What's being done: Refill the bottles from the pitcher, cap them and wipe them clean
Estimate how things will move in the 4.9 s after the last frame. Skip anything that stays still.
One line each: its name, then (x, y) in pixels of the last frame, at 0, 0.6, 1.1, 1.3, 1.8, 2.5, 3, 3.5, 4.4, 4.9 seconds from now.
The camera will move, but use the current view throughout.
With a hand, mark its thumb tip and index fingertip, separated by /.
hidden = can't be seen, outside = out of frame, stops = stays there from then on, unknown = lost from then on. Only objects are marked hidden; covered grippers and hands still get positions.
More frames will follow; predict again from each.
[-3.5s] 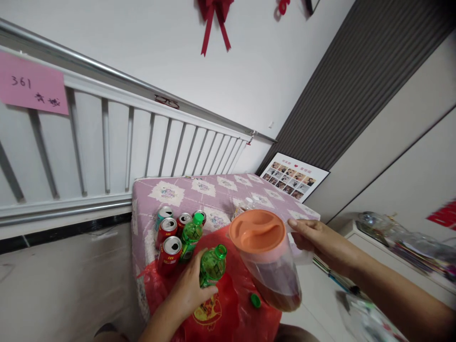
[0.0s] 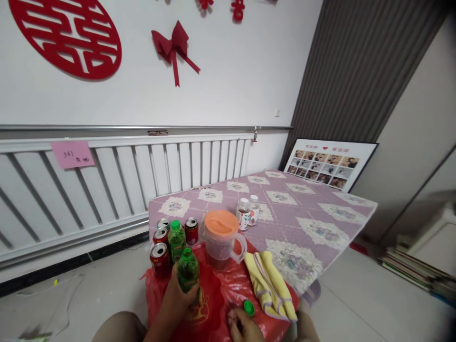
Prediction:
green plastic bottle: (188, 272) (189, 274) (190, 283) (191, 282) (192, 279) (191, 281) (190, 282) (192, 280) stops
green bottle cap: (249, 308) (248, 308) (244, 306) (237, 297) (194, 254) (186, 261) stops
left hand: (194, 281)/(185, 260) (196, 285)/(185, 262) (194, 300)/(188, 273) (196, 298)/(186, 270) stops
right hand: (228, 315)/(229, 325) (247, 309)/(243, 290) (240, 305)/(238, 301) (229, 297)/(232, 293) (193, 255)/(194, 248) (186, 265)/(179, 255) (187, 266)/(182, 254) (184, 265)/(176, 254) (188, 265)/(176, 260) (192, 264)/(176, 269)

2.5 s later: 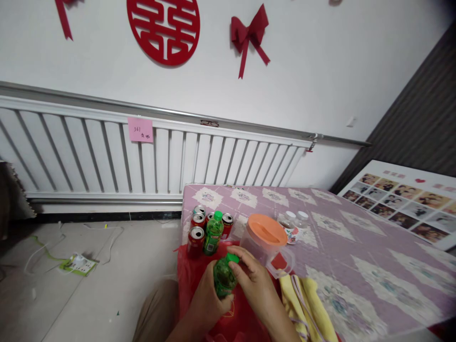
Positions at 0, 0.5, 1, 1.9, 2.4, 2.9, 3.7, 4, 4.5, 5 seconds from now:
right hand: (232, 261)/(225, 249) (231, 263)/(226, 249) (230, 261)/(223, 247) (235, 263)/(223, 253) (238, 264)/(222, 261) (235, 265)/(227, 262) (231, 266)/(230, 263) (230, 265)/(232, 261) (227, 264)/(233, 259) (229, 266)/(224, 255)

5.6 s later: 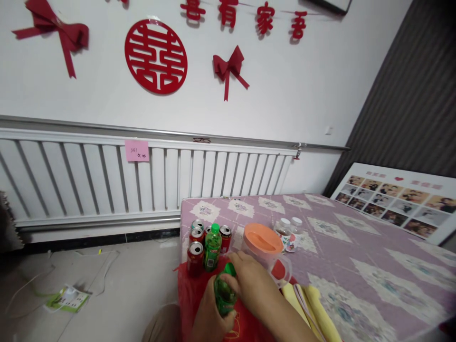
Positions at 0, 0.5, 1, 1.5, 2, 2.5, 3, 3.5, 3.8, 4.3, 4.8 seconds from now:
right hand: (226, 274)/(227, 265) (230, 277)/(222, 267) (236, 277)/(221, 265) (237, 277)/(219, 268) (233, 280)/(226, 274) (228, 278)/(230, 272) (232, 281)/(222, 262) (222, 273)/(233, 270) (227, 280)/(224, 249) (225, 283)/(226, 257) (222, 280)/(227, 259)

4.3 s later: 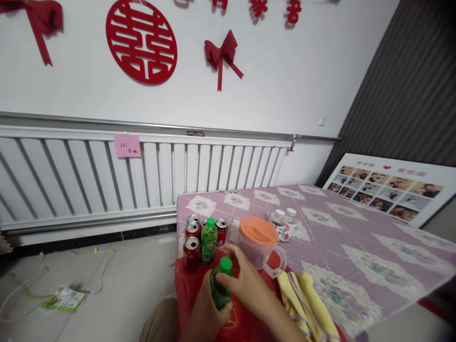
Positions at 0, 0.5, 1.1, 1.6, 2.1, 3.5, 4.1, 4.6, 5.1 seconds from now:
yellow cloth: (306, 305) (306, 305) (306, 305) (306, 305) (306, 305) (332, 307) (261, 294) (243, 290) (248, 292)
right hand: (221, 276)/(221, 250) (218, 273)/(222, 252) (219, 272)/(224, 249) (220, 270)/(225, 251) (221, 270)/(219, 258) (329, 308)/(321, 292) (244, 291)/(242, 266) (232, 286)/(234, 262) (233, 291)/(236, 258)

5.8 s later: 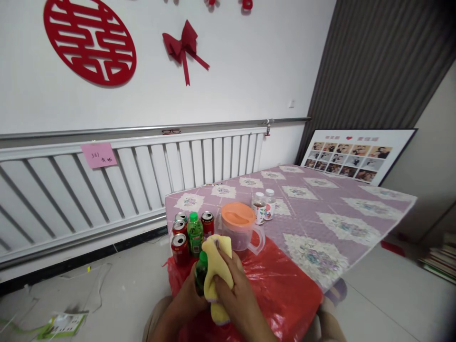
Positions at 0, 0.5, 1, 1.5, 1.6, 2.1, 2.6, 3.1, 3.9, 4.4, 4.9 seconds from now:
yellow cloth: (217, 274) (225, 294) (223, 283) (225, 276) (227, 282) (220, 273) (222, 285) (219, 265) (226, 291) (225, 292) (220, 278)
left hand: (221, 299)/(212, 266) (212, 298)/(206, 259) (207, 284)/(201, 258) (205, 285)/(206, 256) (205, 284)/(206, 256) (207, 284)/(206, 256) (207, 284)/(206, 256) (206, 283)/(205, 255) (206, 284)/(205, 254) (209, 281)/(202, 251) (208, 280)/(204, 256)
right hand: (220, 277)/(216, 246) (224, 282)/(217, 272) (223, 283)/(222, 258) (219, 256)/(212, 256) (219, 260)/(211, 260) (219, 266)/(215, 246) (221, 281)/(222, 260) (215, 252)/(210, 250) (223, 270)/(219, 264) (223, 276)/(218, 264) (217, 278)/(218, 252)

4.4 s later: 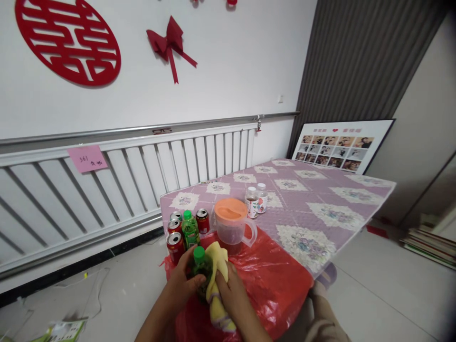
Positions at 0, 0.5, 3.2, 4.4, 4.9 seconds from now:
green plastic bottle: (201, 274) (198, 274) (201, 285) (200, 278) (199, 276)
yellow cloth: (218, 283) (212, 270) (204, 253) (212, 264) (214, 267)
right hand: (217, 269)/(212, 258) (212, 271)/(212, 246) (201, 243)/(196, 237) (208, 265)/(207, 235) (207, 259)/(206, 243)

